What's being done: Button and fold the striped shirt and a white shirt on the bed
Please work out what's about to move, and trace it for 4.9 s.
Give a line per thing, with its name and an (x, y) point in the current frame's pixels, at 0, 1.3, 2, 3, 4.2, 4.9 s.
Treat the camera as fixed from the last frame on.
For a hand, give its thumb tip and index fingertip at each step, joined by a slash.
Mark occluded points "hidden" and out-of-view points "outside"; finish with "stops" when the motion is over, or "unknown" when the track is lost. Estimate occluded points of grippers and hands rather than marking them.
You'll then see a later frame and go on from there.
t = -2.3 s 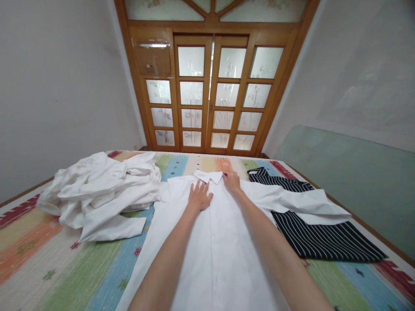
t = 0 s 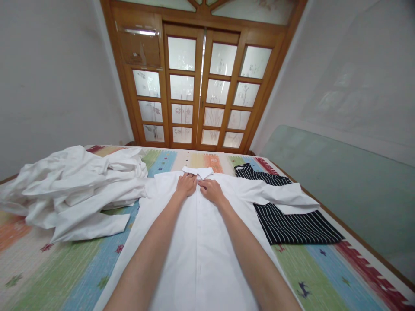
left hand: (196, 179)/(198, 176) (192, 179)/(196, 180) (188, 191)/(195, 188) (199, 188)/(199, 187) stops

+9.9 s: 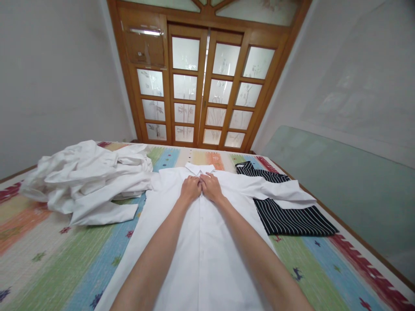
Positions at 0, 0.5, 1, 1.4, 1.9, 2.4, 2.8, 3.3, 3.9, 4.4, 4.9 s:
left hand: (199, 184)/(201, 184) (197, 183)/(199, 179) (196, 184)/(197, 175) (196, 185)/(194, 178) (182, 189)/(178, 181) (184, 196)/(190, 195) (197, 197)/(201, 197) (201, 197)/(201, 198) (200, 196)/(201, 196) (199, 196)/(201, 196) (202, 195)/(202, 199)
right hand: (204, 182)/(199, 178) (201, 181)/(197, 174) (201, 190)/(198, 181) (200, 186)/(199, 179) (201, 198)/(203, 187) (199, 201)/(203, 197) (203, 196)/(202, 198) stops

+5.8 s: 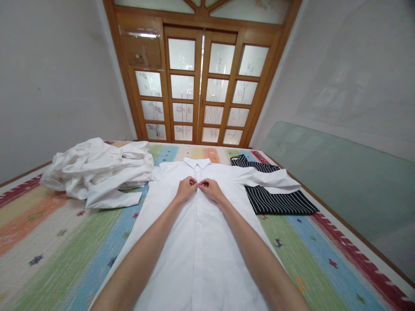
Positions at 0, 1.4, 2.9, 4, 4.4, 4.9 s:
left hand: (197, 185)/(196, 184) (194, 185)/(195, 182) (167, 213)/(167, 203) (189, 230)/(194, 220) (193, 283)/(188, 265) outside
right hand: (200, 186)/(198, 186) (200, 186)/(198, 186) outside/(208, 302) outside (203, 252)/(208, 258) (200, 197)/(200, 198)

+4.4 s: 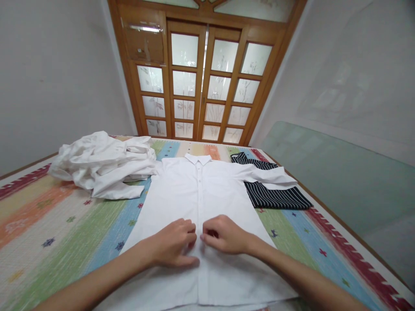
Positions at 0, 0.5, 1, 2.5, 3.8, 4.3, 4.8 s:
left hand: (195, 265)/(190, 250) (192, 303)/(193, 296) (195, 290)/(192, 284) (165, 183)/(165, 184) (200, 199)/(201, 200) (204, 199)/(200, 198) (205, 197)/(200, 200)
right hand: (204, 238)/(209, 244) (201, 191)/(201, 192) (196, 193)/(195, 183) (198, 202)/(201, 200) (204, 198)/(202, 201) (205, 197)/(203, 203) (203, 201)/(201, 200)

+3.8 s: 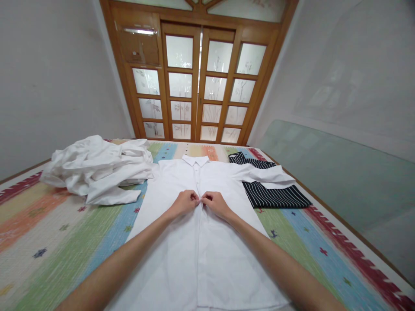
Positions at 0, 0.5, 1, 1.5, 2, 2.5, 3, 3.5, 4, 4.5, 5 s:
left hand: (198, 201)/(198, 203) (201, 201)/(198, 201) (202, 200)/(198, 202) (196, 201)/(197, 203) (197, 202)/(196, 204) (192, 204)/(194, 203) (196, 304)/(200, 266) (189, 300)/(193, 300) outside/(190, 310) outside (189, 246)/(190, 246)
right hand: (202, 200)/(200, 203) (203, 200)/(201, 205) (201, 203)/(199, 203) (200, 204)/(200, 203) (200, 202)/(199, 201) (203, 204)/(199, 202) (204, 231)/(197, 225) (200, 231)/(195, 228) (196, 239)/(196, 236) (203, 238)/(200, 233) (208, 236)/(203, 236)

